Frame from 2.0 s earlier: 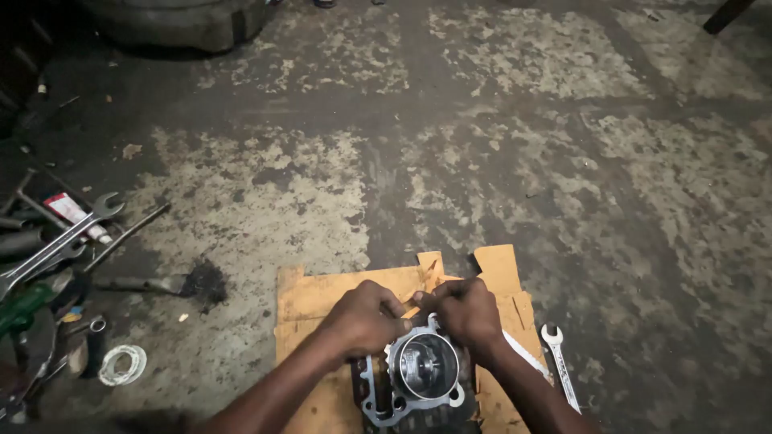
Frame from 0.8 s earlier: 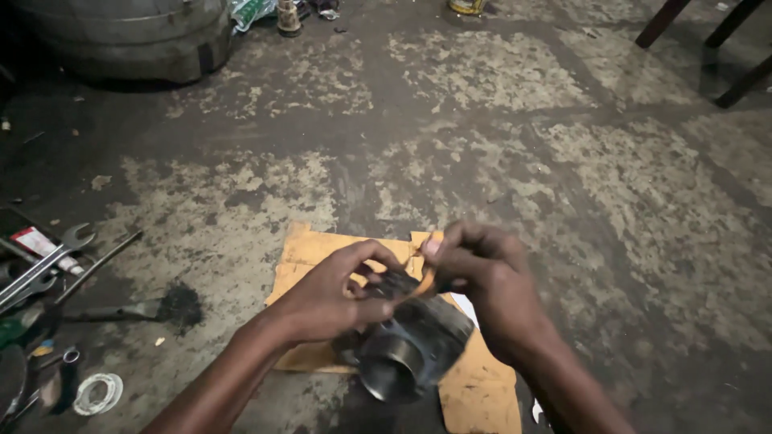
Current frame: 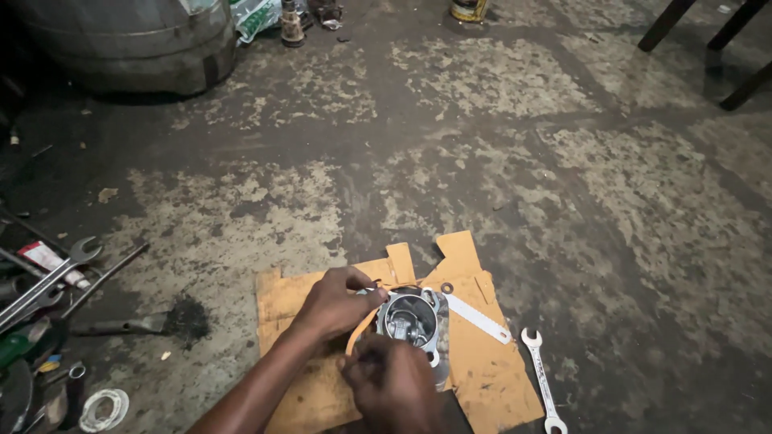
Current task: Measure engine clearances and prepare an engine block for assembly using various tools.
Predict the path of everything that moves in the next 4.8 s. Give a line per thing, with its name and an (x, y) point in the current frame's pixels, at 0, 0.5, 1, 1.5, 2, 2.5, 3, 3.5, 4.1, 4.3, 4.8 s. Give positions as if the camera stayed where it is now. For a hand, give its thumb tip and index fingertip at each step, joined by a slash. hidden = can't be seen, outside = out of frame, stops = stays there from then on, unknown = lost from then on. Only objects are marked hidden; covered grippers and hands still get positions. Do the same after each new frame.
finned metal engine cylinder block: (408, 328) (395, 337) (401, 311) (405, 304) (395, 294) (391, 290) (380, 281) (377, 292) (375, 296) stops
knotted orange strap: (363, 323) (369, 300) (357, 275) (392, 308) (379, 310) (380, 306) (395, 300) (396, 305) stops
silver open-ended wrench: (543, 381) (543, 381) (543, 381) (543, 381) (543, 378) (537, 315) (408, 223) (401, 233) (389, 245) (403, 231) (414, 225)
left hand: (385, 295)/(367, 287) (389, 277)/(394, 284) (363, 277)/(371, 278) (379, 282)/(355, 292) (386, 295)/(372, 251) (386, 286)/(370, 247) (392, 279)/(361, 252) (394, 287)/(360, 266) (390, 290)/(356, 270) (389, 293)/(359, 273) (386, 291)/(362, 272)
right hand: (344, 366)/(360, 361) (426, 286)/(444, 302) (431, 308)/(468, 254) (434, 311)/(459, 283) (530, 369)/(551, 365) (527, 324)/(529, 335) (427, 272)/(436, 225) (422, 295)/(422, 249) (413, 313)/(406, 271) (425, 279)/(426, 224) (430, 276)/(440, 220)

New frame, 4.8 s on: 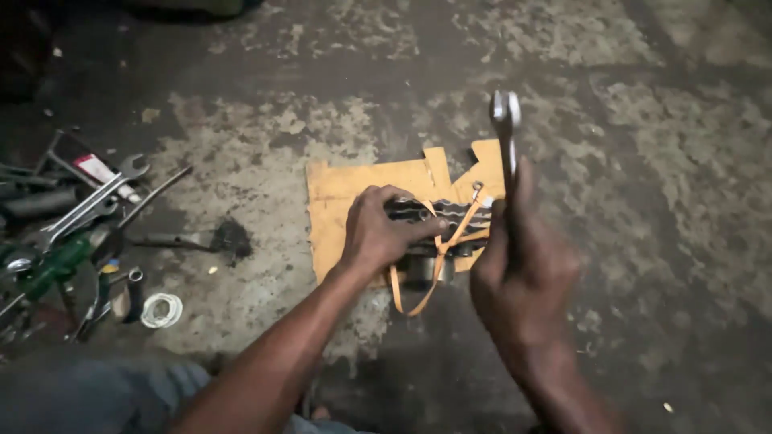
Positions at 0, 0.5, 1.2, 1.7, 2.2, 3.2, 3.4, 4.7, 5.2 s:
finned metal engine cylinder block: (431, 235) (432, 233) (416, 246) (423, 240) (422, 248) (430, 249) (429, 245) (423, 251) (419, 248)
knotted orange strap: (442, 248) (441, 250) (432, 260) (437, 248) (436, 261) (439, 264) (444, 257) (440, 264) (435, 262)
silver open-ended wrench: (509, 151) (533, 137) (440, 215) (432, 224) (451, 203) (523, 165) (494, 169) (470, 197) (449, 216)
left hand: (439, 229)/(412, 210) (437, 234)/(408, 217) (435, 237)/(408, 218) (443, 243)/(410, 218) (436, 240)/(406, 221) (439, 241)/(404, 217) (436, 244)/(402, 219) (439, 242)/(409, 225) (436, 241)/(406, 227)
right hand: (500, 212)/(520, 155) (514, 194)/(537, 142) (461, 258)/(453, 222) (450, 272)/(443, 222) (458, 272)/(454, 225) (504, 227)/(527, 167) (488, 225)/(477, 197) (476, 249)/(469, 214) (463, 254)/(456, 222)

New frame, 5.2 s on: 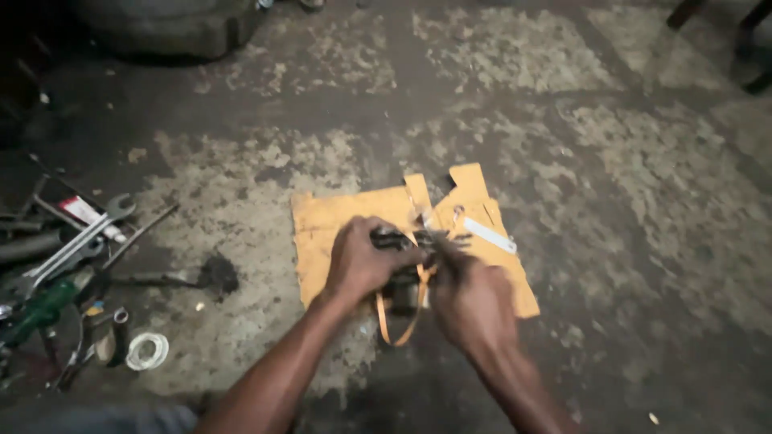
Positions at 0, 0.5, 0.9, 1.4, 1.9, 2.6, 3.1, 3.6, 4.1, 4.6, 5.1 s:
finned metal engine cylinder block: (408, 263) (412, 254) (416, 260) (418, 253) (415, 243) (417, 254) (401, 245) (409, 246) (423, 250) stops
knotted orange strap: (423, 276) (425, 266) (428, 273) (432, 265) (430, 255) (436, 266) (400, 303) (419, 212) (435, 220) (427, 221) (402, 285)
silver open-ended wrench: (429, 231) (422, 232) (478, 194) (477, 187) (465, 178) (456, 196) (429, 218) (441, 201) (466, 189) (459, 205) (446, 223)
left hand: (424, 255)/(395, 242) (423, 254)/(401, 237) (425, 255)/(400, 241) (430, 251)/(400, 230) (426, 250)/(403, 233) (431, 248)/(407, 234) (403, 209)/(417, 203) (404, 213)/(410, 216) (408, 217)/(422, 218) (414, 210)/(417, 209) (418, 205)/(418, 201)
right hand: (449, 267)/(442, 237) (450, 293)/(436, 242) (474, 248)/(489, 196) (476, 236)/(488, 187) (466, 235)/(475, 185) (467, 238)/(466, 208) (414, 244)/(436, 232) (432, 211)/(431, 217) (451, 201)/(444, 224) (443, 221)/(451, 235) (444, 239)/(451, 244)

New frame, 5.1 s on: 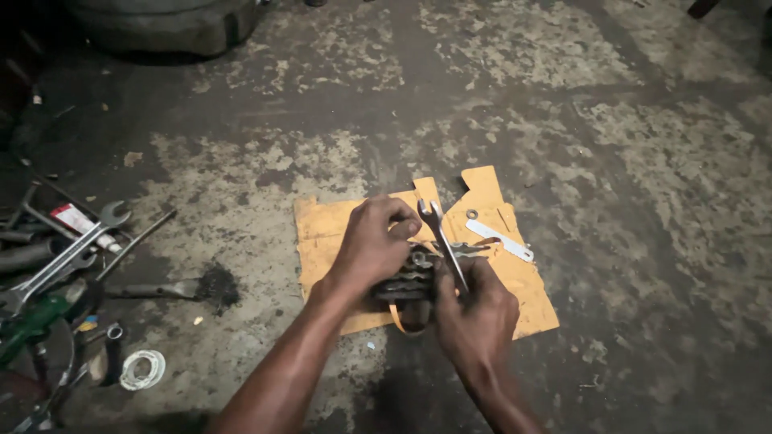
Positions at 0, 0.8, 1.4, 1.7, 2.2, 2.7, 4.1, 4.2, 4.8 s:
finned metal engine cylinder block: (414, 277) (425, 288) (434, 297) (429, 299) (430, 308) (424, 305) (430, 312) (430, 312) (438, 302)
knotted orange strap: (398, 318) (419, 261) (420, 283) (422, 295) (424, 331) (424, 333) (459, 384) (452, 384) (455, 390)
silver open-ended wrench: (445, 248) (421, 282) (413, 322) (443, 316) (492, 293) (477, 290) (543, 330) (515, 335) (540, 337)
left hand: (413, 228)/(413, 223) (419, 237)/(415, 232) (425, 283)/(417, 269) (424, 310)/(414, 268) (428, 316)/(409, 273) (424, 320)/(407, 272) (394, 284)/(395, 258) (376, 246)/(366, 217) (396, 320)/(422, 255)
right hand: (443, 268)/(451, 271) (434, 305)/(445, 305) (419, 337)/(427, 328) (431, 335)/(428, 334) (485, 336)/(501, 289) (475, 332)/(485, 287) (491, 346)/(508, 357) (459, 358)/(498, 357) (501, 360)/(515, 369)

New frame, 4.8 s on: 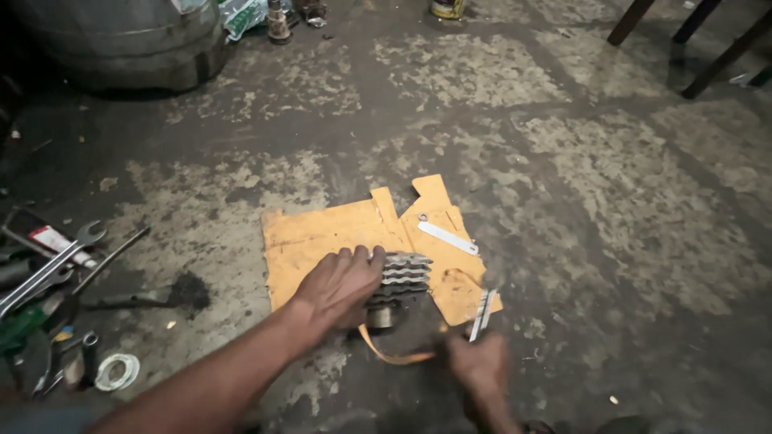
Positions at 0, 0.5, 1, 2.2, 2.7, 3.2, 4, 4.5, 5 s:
finned metal engine cylinder block: (388, 283) (359, 256) (325, 233) (295, 267) (353, 310) (366, 342) (365, 328) (353, 314) (357, 316)
knotted orange strap: (404, 358) (484, 207) stops
silver open-ended wrench: (481, 316) (651, 267) hidden (376, 304) (466, 273) (530, 282) (495, 275) (410, 284) (428, 266)
tan cardboard sheet: (380, 263) (380, 263) (369, 279) (379, 295) (391, 349) (401, 350) stops
left hand: (352, 300)/(374, 244) (378, 241)/(360, 205) (346, 219)/(298, 199) (310, 250)/(270, 241) (360, 298)/(326, 285) (336, 327)/(329, 327) (384, 357)/(345, 273) (344, 348)/(355, 258) (348, 347)/(352, 258)
right hand: (448, 337)/(462, 346) (591, 298)/(604, 292) (396, 276)/(406, 277) (383, 320)/(396, 307) (454, 302)/(478, 303) (526, 306)/(535, 302) (500, 288)/(507, 294) (426, 308)/(430, 305) (431, 299)/(436, 283)

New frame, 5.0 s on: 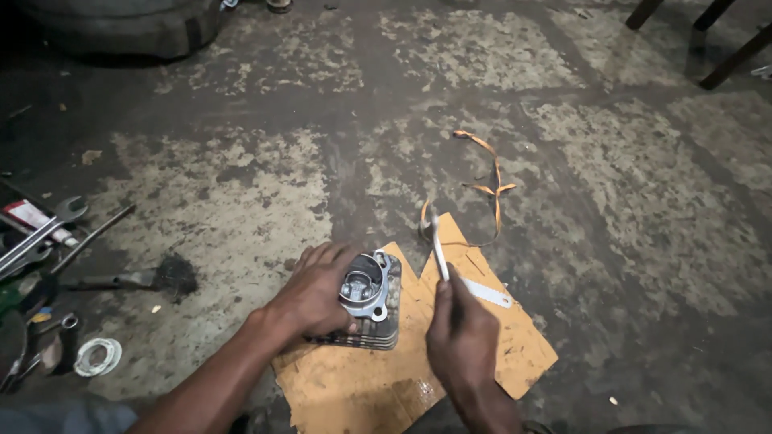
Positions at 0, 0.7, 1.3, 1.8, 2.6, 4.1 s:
silver open-ended wrench: (439, 251) (394, 286) (406, 270) (411, 251) (408, 254) (499, 231)
left hand: (353, 331)/(359, 240) (353, 329)/(365, 241) (354, 327)/(362, 244) (354, 328)/(360, 243) (355, 324)/(355, 245) (396, 288)/(327, 242)
right hand: (442, 285)/(446, 268) (411, 318)/(409, 301) (419, 315)/(418, 285) (434, 296)/(432, 256) (427, 299)/(426, 268) (482, 244)/(473, 248)

